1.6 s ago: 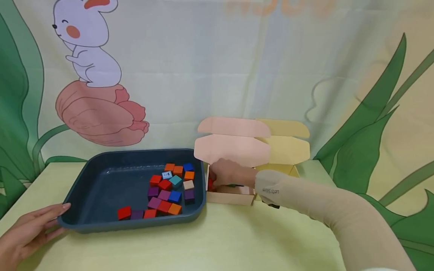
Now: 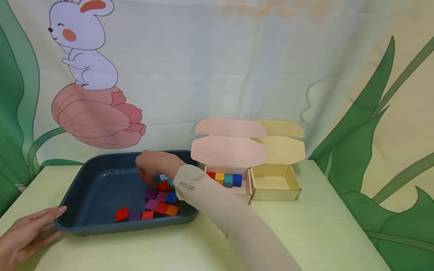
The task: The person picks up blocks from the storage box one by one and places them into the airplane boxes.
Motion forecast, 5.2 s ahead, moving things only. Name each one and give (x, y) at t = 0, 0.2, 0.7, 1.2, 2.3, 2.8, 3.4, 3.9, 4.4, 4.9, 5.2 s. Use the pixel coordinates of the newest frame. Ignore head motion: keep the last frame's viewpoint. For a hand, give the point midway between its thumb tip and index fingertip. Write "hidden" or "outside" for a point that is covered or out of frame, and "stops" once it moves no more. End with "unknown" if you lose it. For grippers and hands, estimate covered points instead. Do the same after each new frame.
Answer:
red block: (144, 178) (139, 172) (182, 170) (227, 172) (218, 184) stops
red block: (121, 215) (121, 215) (121, 215) (121, 215) (121, 215) (121, 215) (121, 215) (119, 217) (117, 213) (124, 195) (153, 180)
right hand: (149, 178) (144, 172) (180, 171) (220, 173) (213, 179) (212, 180) (153, 183) (118, 212) (125, 209) (130, 193) (155, 182)

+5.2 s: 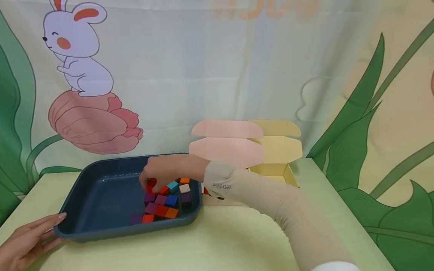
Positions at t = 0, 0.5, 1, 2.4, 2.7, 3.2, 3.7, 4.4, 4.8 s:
red block: (151, 183) (212, 177) (232, 179) (227, 186) stops
orange block: (165, 172) (165, 172) (165, 172) (165, 172) (165, 172) hidden hidden (168, 173) (175, 164)
right hand: (153, 185) (204, 178) (223, 179) (213, 179) (191, 172) (158, 175) (162, 172) (164, 167) (171, 162)

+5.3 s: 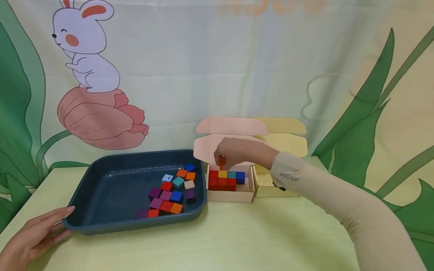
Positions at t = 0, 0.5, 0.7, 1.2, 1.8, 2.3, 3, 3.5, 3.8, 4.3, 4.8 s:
orange block: (222, 160) (243, 167) (244, 170) (242, 179) (239, 183) stops
light blue printed block: (167, 178) (167, 178) (167, 178) (167, 178) (167, 178) (167, 178) hidden hidden hidden (167, 174) (184, 170)
right hand: (216, 164) (235, 170) (236, 172) (235, 175) (233, 179) (202, 171) (165, 180) (168, 179) (170, 179) (166, 171) (181, 168)

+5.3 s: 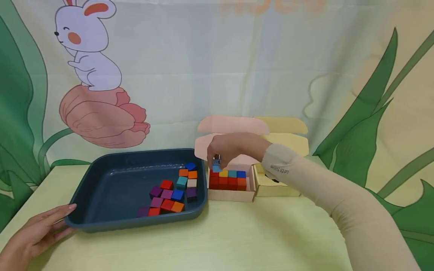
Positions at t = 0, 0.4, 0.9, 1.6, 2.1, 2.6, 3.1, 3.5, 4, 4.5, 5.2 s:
light blue printed block: (216, 166) (228, 170) (224, 181) (216, 186) stops
dark blue block: (191, 166) (191, 166) (191, 166) (191, 166) (191, 166) (191, 166) hidden hidden hidden hidden (213, 166)
right hand: (210, 166) (222, 172) (217, 180) (211, 182) (210, 180) (183, 157) (177, 162) (180, 167) (180, 170) (182, 171) (205, 164)

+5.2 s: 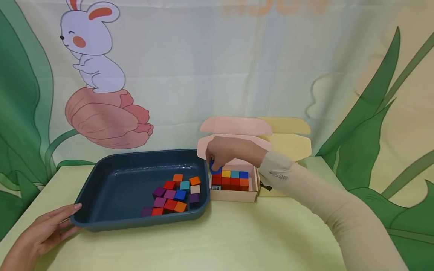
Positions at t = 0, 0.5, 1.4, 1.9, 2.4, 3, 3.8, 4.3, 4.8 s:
dark blue block: (216, 166) (237, 172) (230, 182) (227, 187) stops
orange block: (178, 178) (178, 178) (178, 178) (178, 178) (178, 178) (178, 178) (176, 177) (175, 176) (193, 169)
right hand: (207, 164) (230, 166) (219, 176) (217, 181) (218, 182) (195, 168) (175, 178) (173, 173) (188, 166)

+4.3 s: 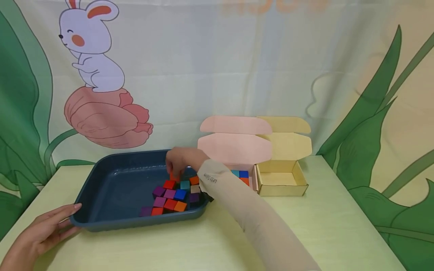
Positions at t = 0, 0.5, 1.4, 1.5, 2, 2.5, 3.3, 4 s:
orange block: (176, 177) (192, 170) (240, 173) (240, 175) (238, 184) (234, 187) hidden hidden
right hand: (173, 172) (188, 166) (233, 172) (234, 174) (232, 179) (227, 182) (171, 174) (168, 186)

